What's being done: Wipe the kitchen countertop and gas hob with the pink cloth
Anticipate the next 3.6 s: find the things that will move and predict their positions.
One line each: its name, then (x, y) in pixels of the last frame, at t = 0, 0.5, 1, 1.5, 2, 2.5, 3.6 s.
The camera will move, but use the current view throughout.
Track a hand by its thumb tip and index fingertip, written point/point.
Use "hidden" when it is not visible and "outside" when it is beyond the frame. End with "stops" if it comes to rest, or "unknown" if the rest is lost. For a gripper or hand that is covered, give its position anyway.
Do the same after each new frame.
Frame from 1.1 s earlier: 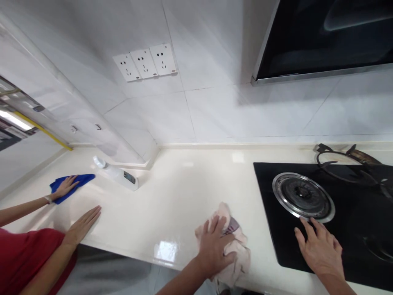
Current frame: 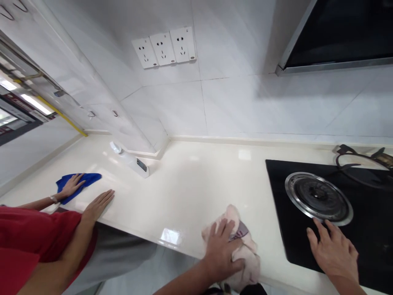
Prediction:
pink cloth: (234, 247) (182, 223) (217, 185) (212, 201) (229, 163) (257, 181) (267, 236)
left hand: (244, 266)/(243, 243) (186, 218)/(184, 206) (227, 188)/(223, 178) (218, 203)/(216, 190) (236, 162)/(231, 156) (271, 187)/(269, 178) (220, 223)/(225, 209)

